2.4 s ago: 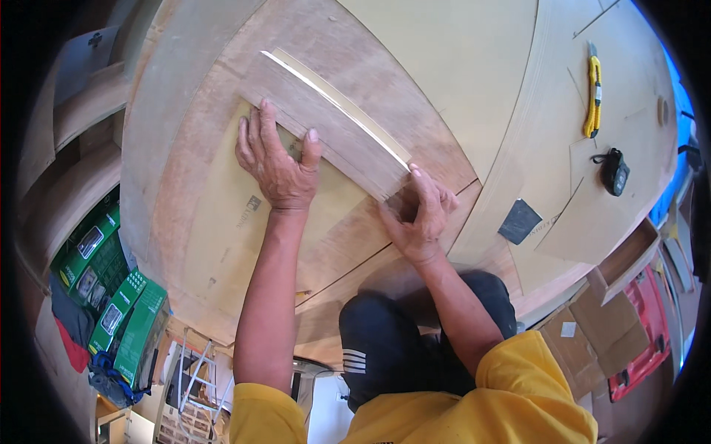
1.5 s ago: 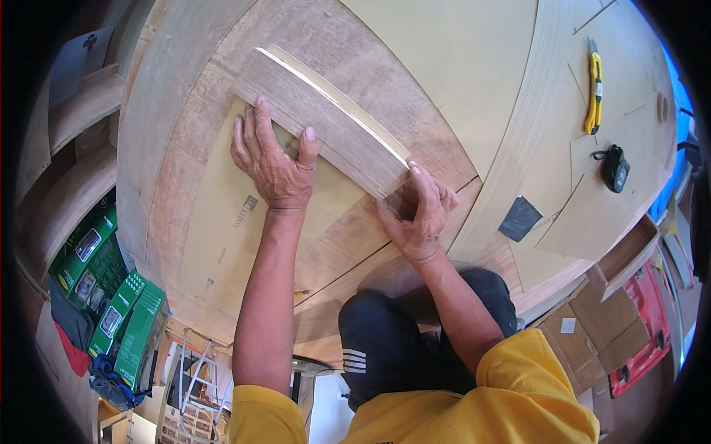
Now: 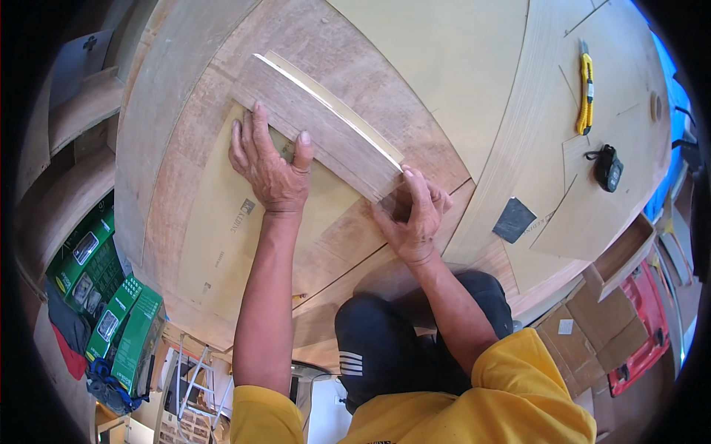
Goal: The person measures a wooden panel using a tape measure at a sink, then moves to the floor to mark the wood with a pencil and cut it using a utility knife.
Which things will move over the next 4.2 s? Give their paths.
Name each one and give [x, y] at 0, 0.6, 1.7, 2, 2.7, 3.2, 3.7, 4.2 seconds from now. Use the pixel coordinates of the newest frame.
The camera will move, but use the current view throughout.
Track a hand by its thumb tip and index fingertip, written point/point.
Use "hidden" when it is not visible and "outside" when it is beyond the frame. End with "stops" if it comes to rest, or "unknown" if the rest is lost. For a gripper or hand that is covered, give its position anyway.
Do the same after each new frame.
yellow utility knife: [585, 91] [585, 91] [585, 91] [585, 91] [429, 92] [292, 74] [299, 80] [400, 163]
right hand: [377, 204]/[405, 171] [376, 204]/[406, 168] [379, 187]/[412, 167] [468, 154]/[484, 135] [428, 123]/[434, 118] [301, 91]/[325, 91] [318, 96]/[334, 97] [410, 178]/[421, 174]

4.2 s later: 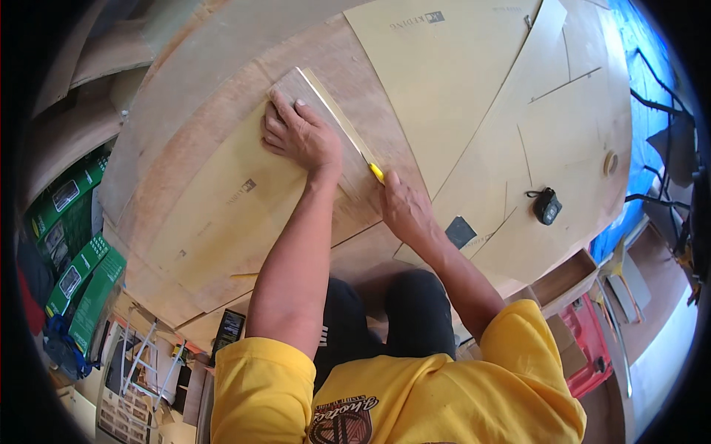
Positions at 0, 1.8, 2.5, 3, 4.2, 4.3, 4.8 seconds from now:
yellow utility knife: [379, 174] [377, 172] [399, 165] [317, 86] [400, 200] [400, 180] [317, 85]
right hand: [382, 188]/[391, 186] [380, 183]/[388, 182] [388, 181]/[401, 182] [316, 100]/[333, 102] [397, 210]/[407, 210] [391, 191]/[403, 191] [315, 98]/[334, 101]

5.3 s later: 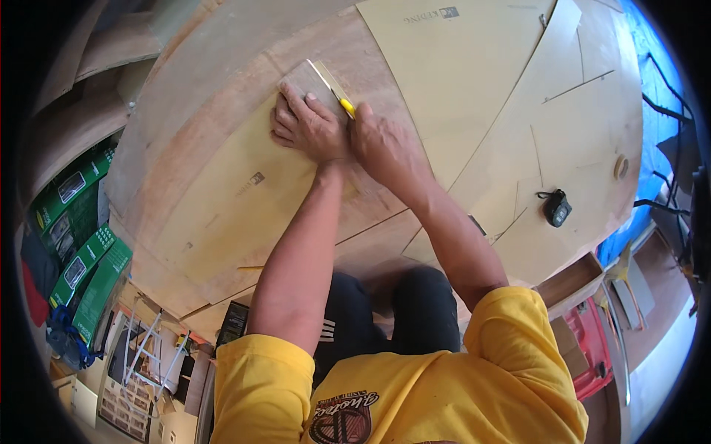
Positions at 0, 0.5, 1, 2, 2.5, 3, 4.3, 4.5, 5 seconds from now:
yellow utility knife: [349, 109] [403, 195] [341, 82] [379, 155] [410, 189] [335, 82] [405, 194] [412, 171] [329, 78]
right hand: [358, 124]/[366, 125] [402, 206]/[413, 207] [341, 99]/[356, 102] [387, 172]/[395, 171] [408, 198]/[420, 199] [337, 96]/[352, 100] [405, 206]/[416, 207] [407, 184]/[418, 186] [329, 95]/[346, 94]

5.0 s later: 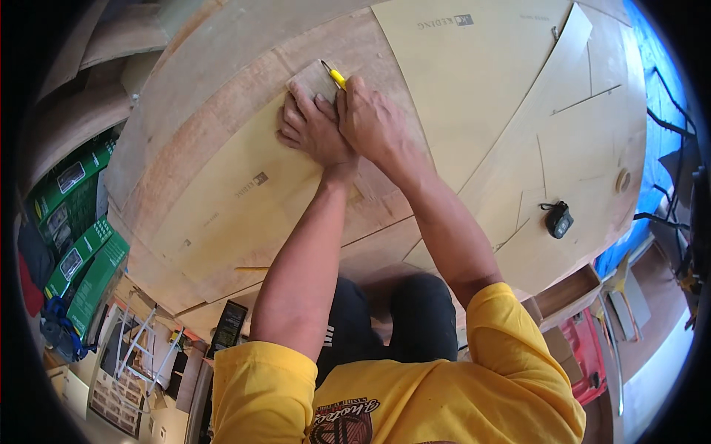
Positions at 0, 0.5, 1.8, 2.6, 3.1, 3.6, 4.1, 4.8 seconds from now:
yellow utility knife: [339, 80] [362, 118] [341, 82] [370, 130] [409, 200] [373, 113] [343, 81] [397, 173]
right hand: [338, 96]/[356, 97] [369, 136]/[379, 138] [342, 94]/[357, 101] [379, 148]/[386, 148] [409, 212]/[420, 214] [374, 127]/[384, 130] [343, 93]/[358, 98] [401, 187]/[409, 188]

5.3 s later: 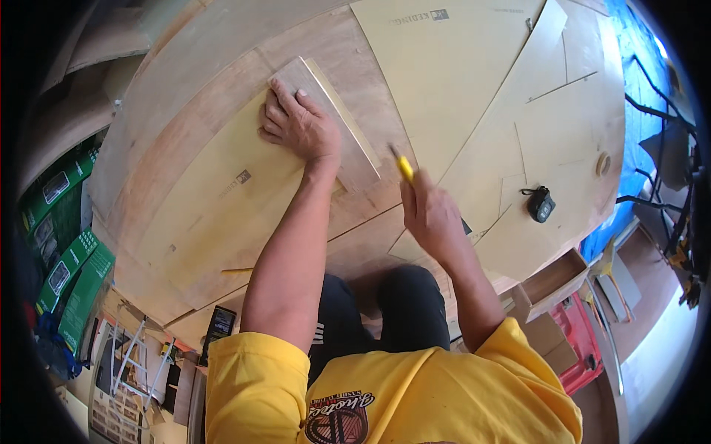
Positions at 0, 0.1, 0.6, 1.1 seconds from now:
yellow utility knife: [405, 169] [383, 127] [319, 76] [326, 88]
right hand: [398, 183]/[410, 186] [379, 146]/[393, 150] [318, 90]/[334, 93] [338, 108]/[345, 106]

